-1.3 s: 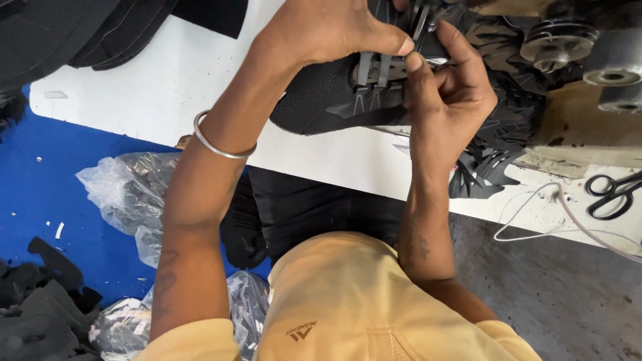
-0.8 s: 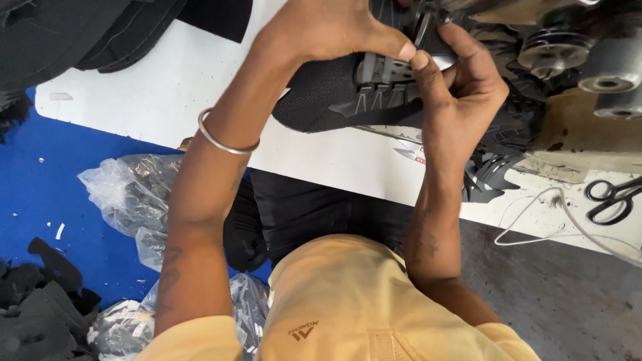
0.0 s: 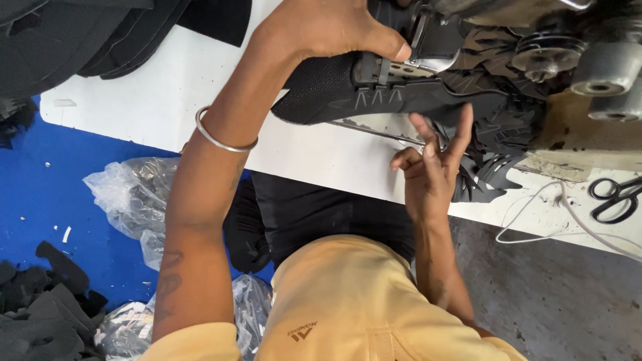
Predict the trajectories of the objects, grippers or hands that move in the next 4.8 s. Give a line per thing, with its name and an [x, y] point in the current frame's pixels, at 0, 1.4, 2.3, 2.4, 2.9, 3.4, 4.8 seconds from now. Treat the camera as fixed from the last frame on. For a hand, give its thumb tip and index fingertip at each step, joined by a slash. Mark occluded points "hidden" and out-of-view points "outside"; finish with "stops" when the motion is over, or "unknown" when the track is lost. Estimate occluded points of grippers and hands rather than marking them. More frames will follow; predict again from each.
black shoe upper with grey overlay: [386, 85] [389, 102] [373, 73] stops
black shoe upper with grey overlay: hidden hidden hidden outside [241, 80] [289, 63] [255, 56]
red thread snips: hidden [438, 162] [402, 147] [398, 146] [380, 138] [372, 108] [320, 46]
left hand: [399, 52]/[378, 31] [374, 75]/[380, 54] outside outside [345, 146]/[343, 122] [322, 77]/[294, 54] [274, 67]/[260, 63]
right hand: [425, 145]/[466, 110] [446, 167]/[453, 144] [428, 173]/[429, 163] [423, 176]/[423, 166] [372, 138]/[368, 146] [367, 116]/[358, 118] [339, 53]/[330, 42]

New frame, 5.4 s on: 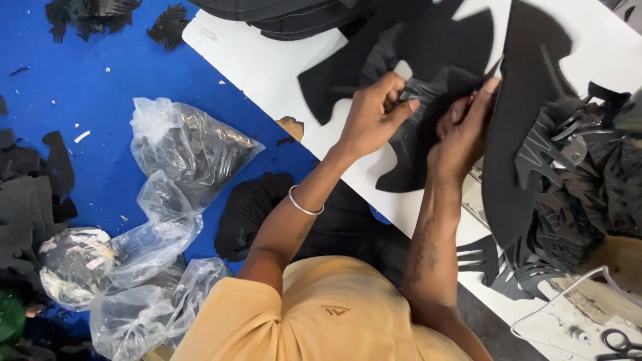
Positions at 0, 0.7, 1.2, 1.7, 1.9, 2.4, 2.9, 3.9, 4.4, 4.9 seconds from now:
black shoe upper with grey overlay: [527, 135] [527, 135] [527, 135] [527, 135] [527, 135] [527, 135] [516, 188] [515, 190] [522, 193] [537, 196]
black shoe upper with grey overlay: [416, 80] [421, 106] [426, 111] [422, 111] [419, 104] [458, 95] [455, 84] stops
red thread snips: [487, 82] hidden hidden hidden [429, 193] stops
left hand: [416, 103]/[405, 98] [395, 143]/[385, 84] [396, 146]/[390, 85] [384, 140]/[385, 80] [386, 133]/[380, 77] [423, 54]/[434, 17] [526, 146]/[538, 118] [517, 150]/[521, 139] [530, 160]/[536, 148] [515, 162]/[522, 150]
right hand: [495, 83]/[466, 95] [410, 176]/[421, 165] [454, 218]/[468, 209] [463, 218]/[477, 219] [466, 217]/[483, 219] [464, 235]/[490, 230] [518, 233]/[538, 208] [565, 301]/[602, 288] unknown

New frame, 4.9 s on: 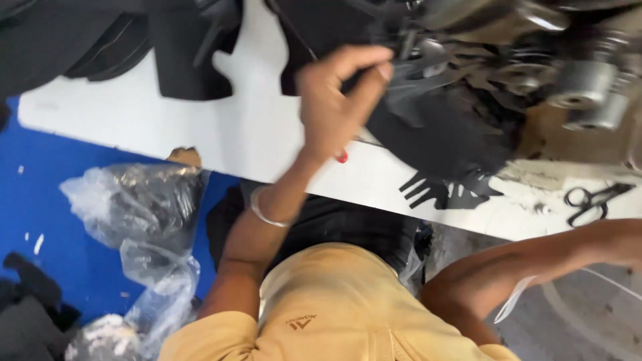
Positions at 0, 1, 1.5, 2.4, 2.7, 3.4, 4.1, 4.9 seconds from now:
black shoe upper with grey overlay: [411, 90] [378, 61] [397, 88] [368, 97] [358, 87] [385, 61] [378, 39] [376, 38]
left hand: [387, 67]/[388, 51] [399, 85]/[392, 64] [382, 52]/[380, 43] [396, 65]/[385, 36] [394, 55]/[394, 29] unknown
right hand: [624, 207]/[637, 192] [429, 76]/[432, 57] [413, 99]/[417, 66] [419, 66]/[425, 53] [407, 70]/[429, 44] [418, 74]/[440, 45] [414, 76]/[427, 41] [413, 75]/[426, 44]

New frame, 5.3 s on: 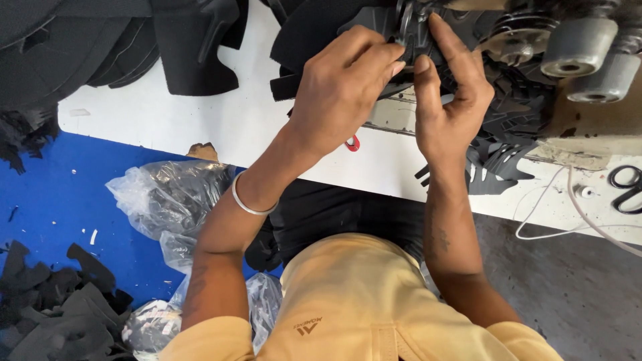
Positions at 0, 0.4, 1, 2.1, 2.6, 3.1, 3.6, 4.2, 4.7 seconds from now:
black shoe upper with grey overlay: [371, 25] [368, 25] [366, 29] [364, 38] [365, 38] [393, 37] [369, 33] [368, 40] [371, 38]
left hand: [401, 65]/[398, 48] [401, 59]/[398, 51] [385, 66]/[398, 49] [384, 69]/[396, 59] [381, 86]/[398, 60] [410, 73]/[399, 58] [390, 62]/[400, 50] [365, 95]/[399, 58] [376, 89]/[402, 50]
right hand: [421, 61]/[436, 25] [419, 62]/[434, 28] [422, 61]/[435, 27] [437, 59]/[442, 24] [439, 55]/[445, 20] [436, 58]/[442, 23] [436, 59]/[440, 23] [439, 55]/[443, 22] [417, 63]/[442, 18]

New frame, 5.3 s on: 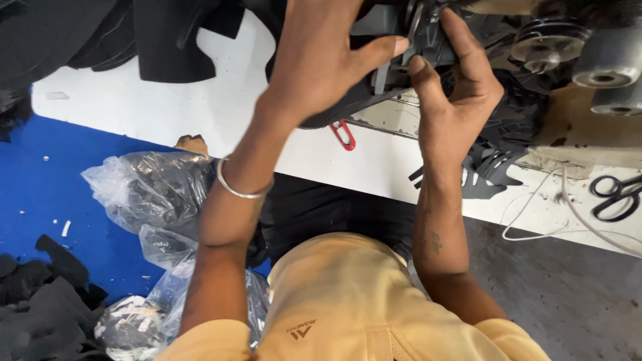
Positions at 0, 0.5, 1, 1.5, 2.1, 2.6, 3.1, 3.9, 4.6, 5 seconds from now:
black shoe upper with grey overlay: [376, 65] [369, 72] [367, 69] [371, 70] [363, 70] [361, 65] [404, 98] [412, 93] [383, 67] [365, 92]
right hand: [421, 63]/[447, 22] [418, 56]/[449, 18] [419, 53]/[453, 15] [419, 55]/[453, 14] [420, 46]/[459, 8] [429, 63]/[472, 29] [443, 120]/[486, 75] [473, 111]/[505, 65] [487, 104]/[484, 71] [458, 75]/[449, 56]

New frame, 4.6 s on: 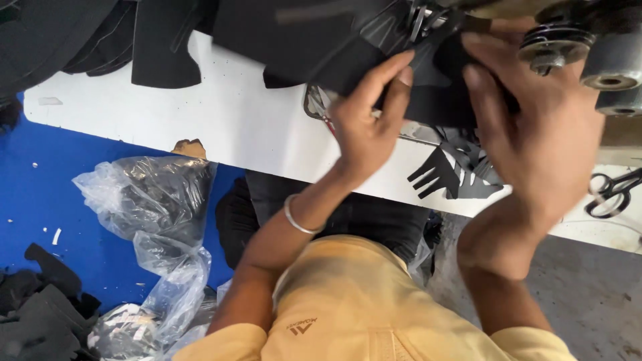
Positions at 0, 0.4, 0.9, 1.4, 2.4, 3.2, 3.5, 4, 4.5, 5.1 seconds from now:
black shoe upper with grey overlay: [381, 50] [363, 77] [379, 44] [399, 84] [386, 45] [385, 37] [383, 33] stops
left hand: [406, 74]/[408, 53] [422, 98]/[417, 64] [412, 68]/[404, 50] [401, 40]/[409, 2] [398, 78]/[399, 53] [389, 56]/[398, 44] [400, 57]/[405, 42] [392, 62]/[404, 48] [397, 66]/[402, 52] [398, 62]/[401, 54]
right hand: [485, 84]/[482, 51] [456, 60]/[447, 39] [439, 74]/[445, 43] [410, 95]/[428, 59] [435, 57]/[443, 23] [420, 59]/[436, 25] [427, 52]/[438, 17] stops

